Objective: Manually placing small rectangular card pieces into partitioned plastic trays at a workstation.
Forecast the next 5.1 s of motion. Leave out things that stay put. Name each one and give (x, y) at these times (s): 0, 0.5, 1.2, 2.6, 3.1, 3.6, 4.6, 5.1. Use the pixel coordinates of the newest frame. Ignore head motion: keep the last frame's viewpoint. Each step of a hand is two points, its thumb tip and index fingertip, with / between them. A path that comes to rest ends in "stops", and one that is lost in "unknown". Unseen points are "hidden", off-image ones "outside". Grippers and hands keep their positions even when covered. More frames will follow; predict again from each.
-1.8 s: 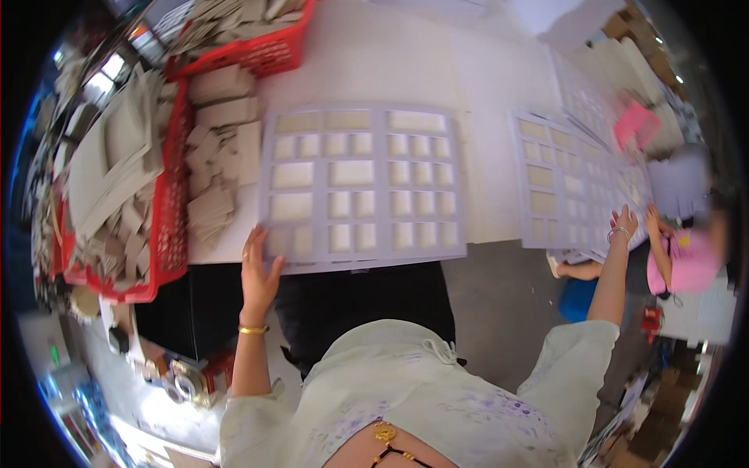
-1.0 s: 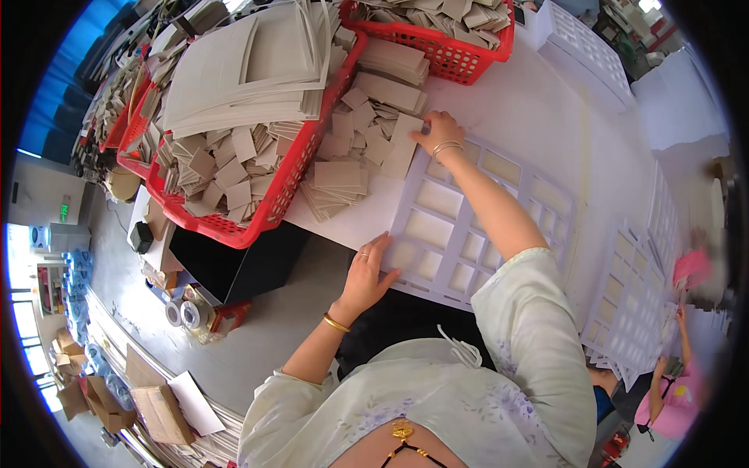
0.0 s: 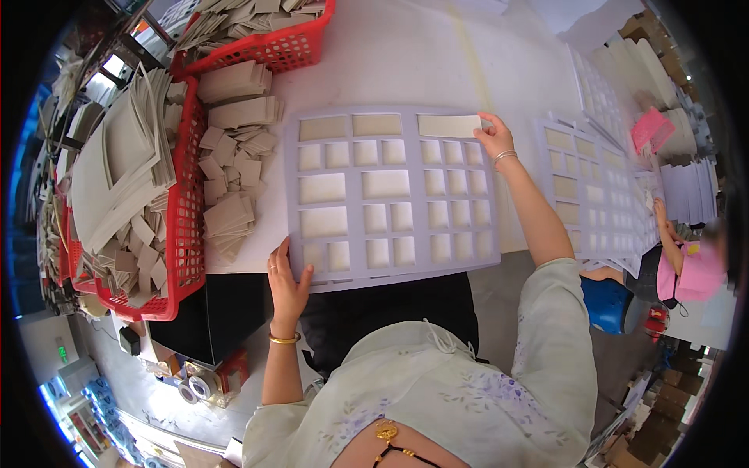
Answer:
small grey card: hidden hidden hidden hidden (121, 257) (108, 256) (311, 161) (315, 157)
left hand: (310, 266)/(287, 240) (309, 266)/(288, 240) (316, 266)/(291, 239) (125, 263)/(120, 267) (124, 261)/(120, 263) (118, 262)/(111, 262) (306, 152)/(308, 145) (302, 175)/(312, 163)
right hand: (474, 131)/(478, 115) (467, 130)/(472, 114) (454, 132)/(462, 132) (149, 241)/(146, 237) (147, 241)/(144, 238) (344, 137)/(342, 129) (345, 156)/(341, 144) (352, 168)/(345, 167)

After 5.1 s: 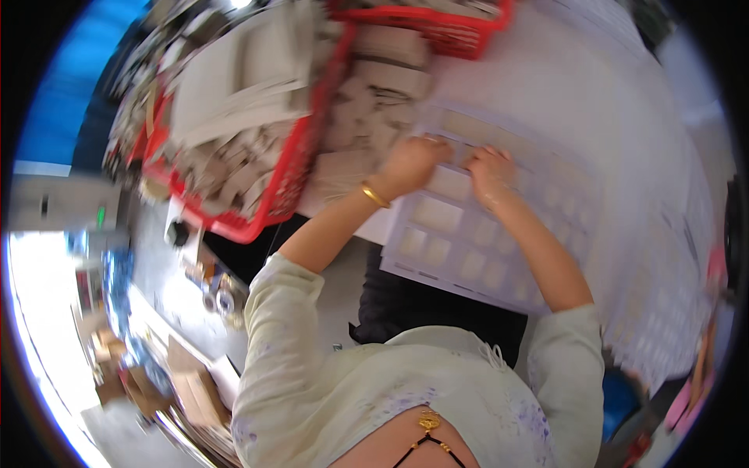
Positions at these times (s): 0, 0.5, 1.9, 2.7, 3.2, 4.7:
small grey card: hidden hidden hidden (551, 170) (530, 173) (521, 177)
left hand: (432, 160)/(445, 154) (210, 153)/(197, 146) (220, 159)/(217, 158) (485, 157)/(484, 150) (488, 154)/(491, 150) (343, 177)/(341, 157)
right hand: (476, 173)/(469, 170) (477, 176)/(470, 164) (478, 176)/(474, 165) (559, 170)/(560, 164) (539, 166)/(538, 159) (379, 184)/(375, 159)

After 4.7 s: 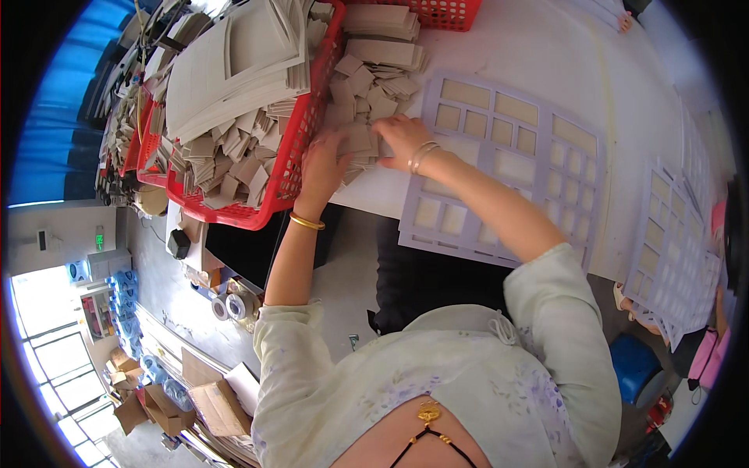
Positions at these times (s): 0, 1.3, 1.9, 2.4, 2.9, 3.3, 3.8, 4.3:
medium grey rectangular card: (355, 139) (451, 182) stops
medium grey rectangular card: hidden (468, 154) (454, 149) stops
small grey card: hidden hidden hidden hidden hidden hidden (377, 125) (422, 210)
small grey card: hidden hidden hidden hidden hidden hidden (463, 158) (451, 218)
left hand: (348, 156)/(344, 136) (434, 195)/(437, 167) (433, 192)/(435, 163) (432, 166)/(442, 156) (394, 125)/(392, 111) (387, 120)/(379, 95) (396, 125)/(391, 120) (416, 198)/(415, 196)
right hand: (385, 159)/(379, 134) (488, 174)/(486, 154) (469, 173)/(469, 151) (465, 167)/(469, 162) (447, 118)/(451, 115) (411, 94)/(408, 88) (472, 158)/(472, 148) (458, 212)/(453, 203)

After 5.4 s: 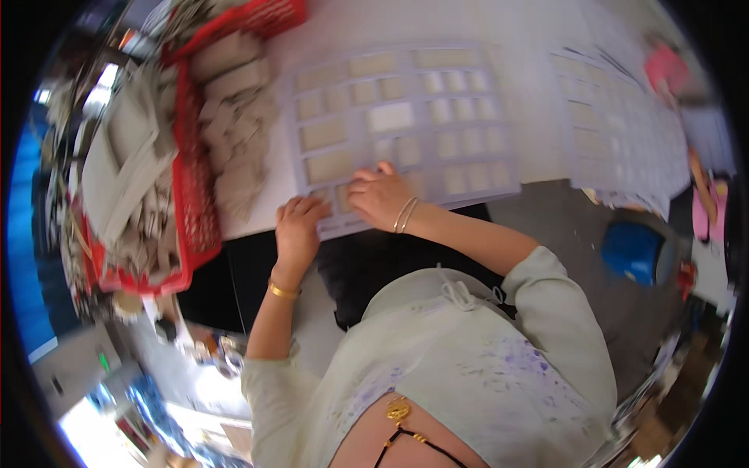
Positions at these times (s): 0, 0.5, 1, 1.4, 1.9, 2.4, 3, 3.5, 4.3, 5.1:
lavender partitioned tray: (398, 129) (397, 130) (400, 128) (412, 120) (603, 106) stops
long grey card strip: (446, 57) (446, 57) (446, 57) (439, 44) (617, 32) hidden hidden hidden hidden hidden
small grey card: (310, 106) (310, 106) (310, 106) (308, 106) (521, 78) hidden hidden hidden hidden hidden
small grey card: (337, 99) (337, 99) (337, 99) (333, 98) (544, 72) hidden hidden hidden hidden hidden
small grey card: (365, 92) (365, 92) (365, 92) (360, 88) (568, 68) hidden hidden hidden hidden hidden
small grey card: (392, 88) (392, 88) (392, 88) (386, 82) (591, 64) hidden hidden hidden hidden hidden
medium grey rectangular card: (329, 165) (329, 165) (329, 165) (326, 165) (555, 142) hidden hidden hidden hidden hidden
medium grey rectangular card: (324, 133) (324, 133) (324, 133) (319, 134) (544, 106) hidden hidden hidden hidden hidden
small grey card: (321, 200) (319, 203) (319, 203) (316, 203) (554, 182) hidden hidden hidden hidden hidden
small grey card: (348, 197) (346, 197) (346, 197) (342, 197) (578, 180) hidden hidden hidden hidden hidden
long grey card strip: hidden hidden hidden hidden (238, 81) (238, 81) (238, 81) (238, 81) (235, 76) (431, 57)
left hand: (313, 220)/(325, 207) (336, 231)/(293, 198) (332, 229)/(293, 195) (331, 228)/(291, 195) (332, 230)/(293, 197) (335, 228)/(300, 196) (183, 260)/(178, 255) (249, 220)/(243, 212) (303, 183)/(303, 177) (310, 213)/(293, 187)
right hand: (366, 203)/(363, 195) (510, 182)/(517, 175) (503, 183)/(514, 173) (527, 168)/(529, 154) (693, 166)/(688, 159) (600, 75)/(599, 69) (300, 98)/(300, 95) (266, 84)/(260, 59) (264, 82)/(260, 59) (467, 69)/(458, 48)

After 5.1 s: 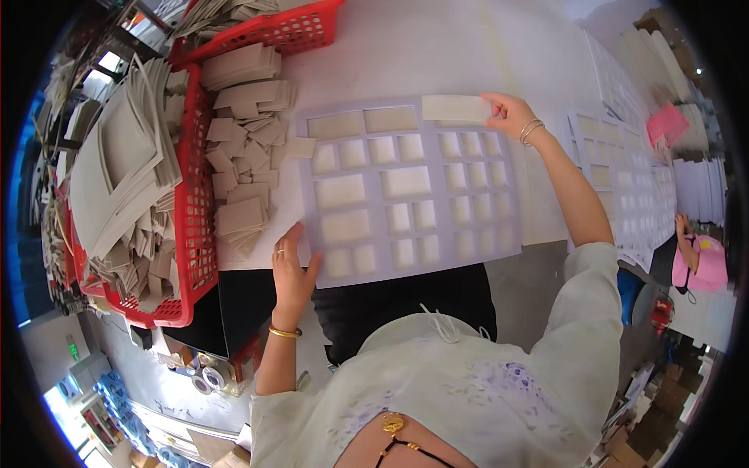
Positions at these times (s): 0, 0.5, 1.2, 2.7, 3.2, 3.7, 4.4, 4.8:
small grey card: hidden hidden hidden hidden (238, 232) (321, 160) stops
small grey card: hidden hidden hidden (131, 262) (365, 124) (351, 153) (352, 157) (357, 151)
left hand: (316, 255)/(301, 228) (322, 258)/(306, 225) (327, 254)/(305, 223) (136, 268)/(131, 269) (214, 253)/(214, 237) (312, 149)/(313, 143) (314, 177)/(327, 169) (274, 219)/(276, 204)
right hand: (487, 124)/(482, 100) (492, 126)/(482, 104) (488, 128)/(480, 123) (160, 253)/(154, 244) (374, 118)/(370, 104) (357, 143)/(347, 138) (366, 166)/(362, 165) (372, 162)/(362, 160)

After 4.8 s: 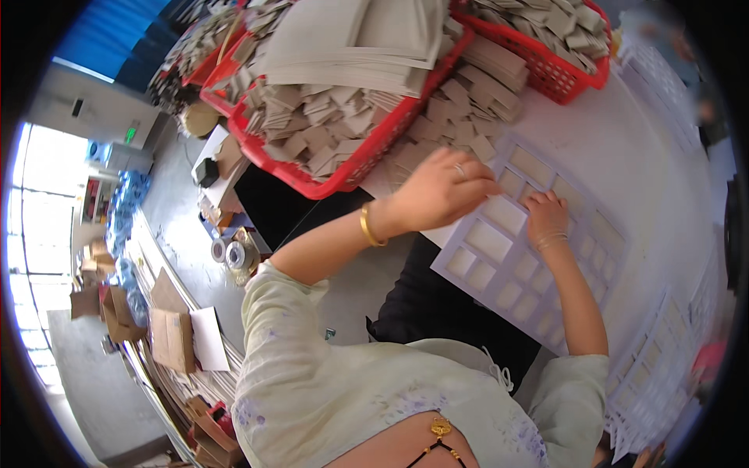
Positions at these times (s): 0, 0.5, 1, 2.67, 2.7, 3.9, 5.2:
medium grey rectangular cards: (422, 163) (422, 163) (422, 163) (422, 163) (422, 163) (422, 163) (460, 242)
left hand: (471, 191)/(488, 184) (298, 138)/(293, 128) (298, 127)/(298, 120) (544, 196)/(547, 195) (544, 197)/(546, 196) (520, 232)/(540, 232) (439, 252)/(455, 213)
right hand: (533, 214)/(526, 206) (436, 143)/(425, 135) (325, 165)/(323, 158) (573, 221)/(576, 215) (572, 220)/(574, 215) (561, 243)/(557, 238) (470, 262)/(477, 241)

